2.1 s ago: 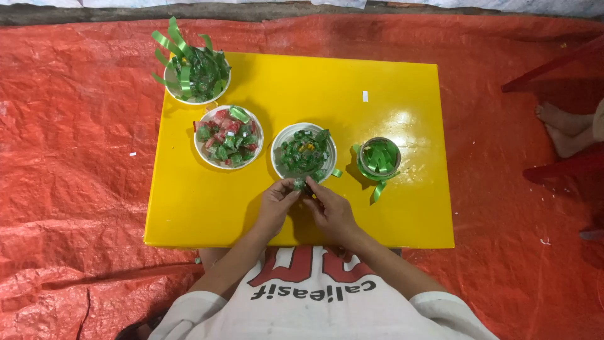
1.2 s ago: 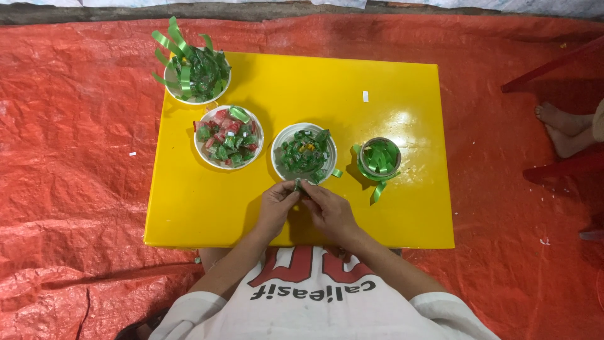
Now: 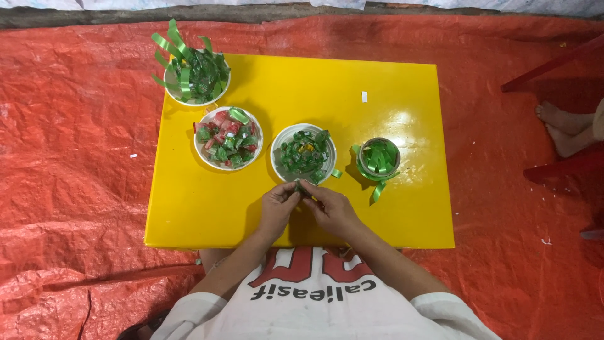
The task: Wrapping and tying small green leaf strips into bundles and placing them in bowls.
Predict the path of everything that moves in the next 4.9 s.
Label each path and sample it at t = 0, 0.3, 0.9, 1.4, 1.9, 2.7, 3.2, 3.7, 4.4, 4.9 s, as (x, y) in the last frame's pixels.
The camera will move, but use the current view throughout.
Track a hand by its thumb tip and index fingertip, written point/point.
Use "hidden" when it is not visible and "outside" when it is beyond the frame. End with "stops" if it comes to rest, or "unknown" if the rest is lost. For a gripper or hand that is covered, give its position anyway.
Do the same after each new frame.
red thread snips: (311, 196) (311, 194) (311, 189) (311, 186) (309, 196) (315, 192) (308, 192) (309, 190) (310, 187) (322, 189)
right hand: (307, 200)/(303, 179) (307, 199)/(301, 181) (307, 195)/(298, 181) (314, 191)/(308, 174) (304, 202)/(302, 180) (309, 196)/(306, 175) (309, 197)/(301, 180) (307, 197)/(297, 183) (316, 194)/(306, 178) (328, 198)/(319, 182)

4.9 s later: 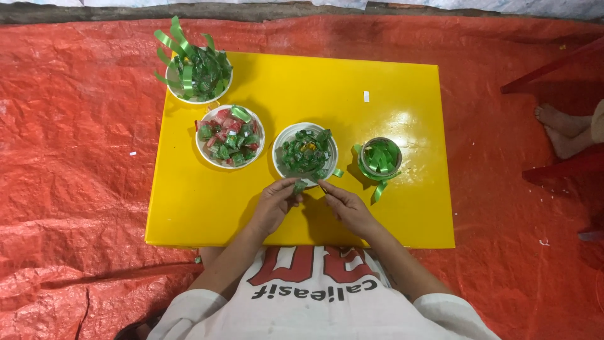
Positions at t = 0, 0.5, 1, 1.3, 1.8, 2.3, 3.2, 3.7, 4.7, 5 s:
left hand: (293, 189)/(299, 179) (305, 201)/(301, 179) (307, 199)/(304, 181) (301, 197)/(302, 185) (300, 199)/(304, 187) (297, 194)/(300, 180) (297, 193)/(296, 181) (302, 197)/(300, 183) (302, 200)/(300, 187) (299, 201)/(298, 188)
right hand: (329, 197)/(320, 181) (311, 191)/(320, 165) (314, 192)/(320, 166) (313, 193)/(319, 167) (309, 195)/(311, 172) (308, 194)/(311, 170) (311, 194)/(313, 174) (310, 194)/(304, 173) (310, 198)/(310, 168) (309, 196)/(304, 170)

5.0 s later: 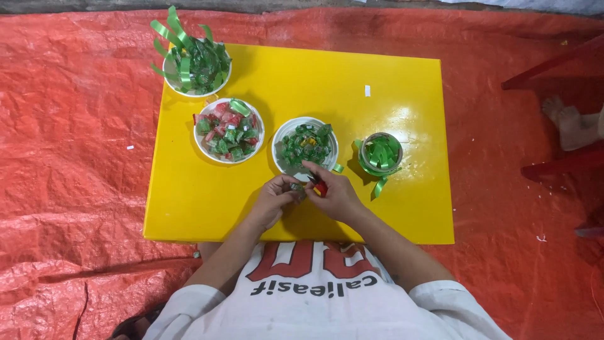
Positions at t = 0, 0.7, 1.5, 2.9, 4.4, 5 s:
left hand: (299, 196)/(298, 183) (301, 191)/(295, 186) (304, 191)/(301, 180) (298, 185)/(300, 185) (290, 178)/(297, 180) (294, 185)/(295, 178)
right hand: (309, 191)/(304, 165) (310, 188)/(311, 173) (304, 190)/(309, 174) (309, 186)/(309, 173) (309, 195)/(307, 177) (311, 191)/(309, 178)

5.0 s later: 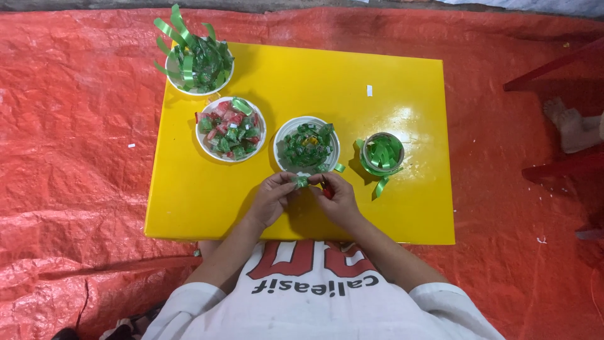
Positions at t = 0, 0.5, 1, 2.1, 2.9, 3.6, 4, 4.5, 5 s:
red thread snips: (327, 190) (324, 190) (334, 180) (311, 187) (308, 186) (329, 185) (341, 189) (341, 193) (343, 188)
right hand: (312, 190)/(311, 177) (311, 187)/(307, 183) (316, 177)/(320, 185) (307, 196)/(308, 172) (310, 190)/(303, 174) (334, 194)/(327, 175) (329, 192)/(337, 168) (329, 196)/(329, 195) (333, 192)/(342, 168)

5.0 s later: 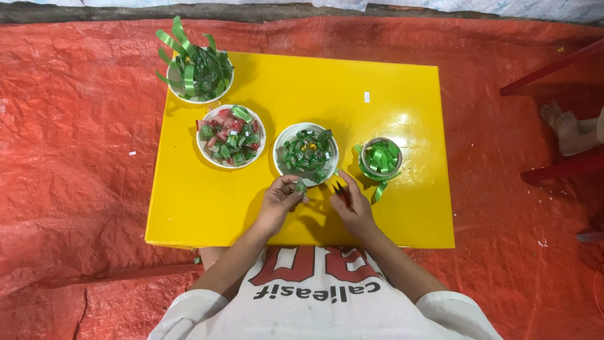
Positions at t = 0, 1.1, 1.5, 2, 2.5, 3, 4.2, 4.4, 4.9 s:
red thread snips: (343, 194) (317, 193) (308, 193) (313, 198) (310, 195) (314, 199) (322, 190) (334, 184) (323, 212)
left hand: (300, 194)/(298, 176) (305, 195)/(304, 175) (302, 195)/(299, 173) (305, 194)/(302, 180) (305, 195)/(304, 181) (304, 195)/(300, 179) (307, 200)/(307, 183) (300, 196)/(298, 185) (308, 200)/(310, 190)
right hand: (333, 197)/(341, 173) (310, 204)/(303, 183) (314, 198)/(304, 181) (309, 202)/(303, 181) (311, 195)/(301, 181) (311, 203)/(304, 182) (305, 194)/(307, 183) (315, 188)/(317, 185) (307, 202)/(306, 200)

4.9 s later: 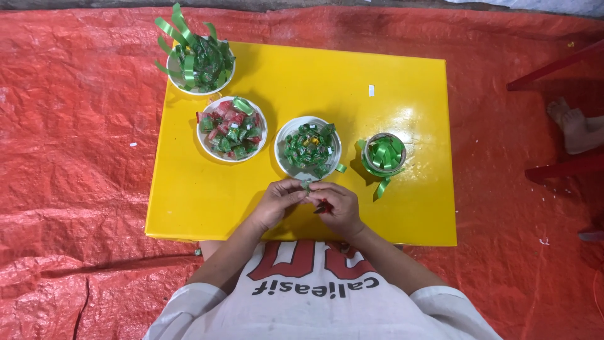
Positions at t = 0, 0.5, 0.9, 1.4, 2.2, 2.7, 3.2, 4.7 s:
small green ribbon bundle: (306, 185) (301, 181) (300, 179) (242, 148) (253, 147) stops
red thread snips: (324, 207) (334, 188) (325, 194) (325, 197) (349, 182) (337, 172) (332, 190) (333, 192)
folded green ribbon piece: hidden hidden hidden hidden hidden (324, 171) (317, 184) (309, 185)
left hand: (309, 194)/(311, 184) (302, 190)/(303, 181) (300, 190)/(301, 181) (249, 154)/(248, 145) (260, 171)/(263, 159) (309, 189)/(312, 182) (309, 193)/(314, 178) (308, 193)/(311, 182)
right hand: (308, 197)/(307, 195) (317, 188)/(318, 176) (313, 197)/(317, 179) (313, 202)/(316, 183) (336, 179)/(339, 177) (320, 178)/(331, 171) (313, 188)/(315, 186) (317, 190)/(320, 187)

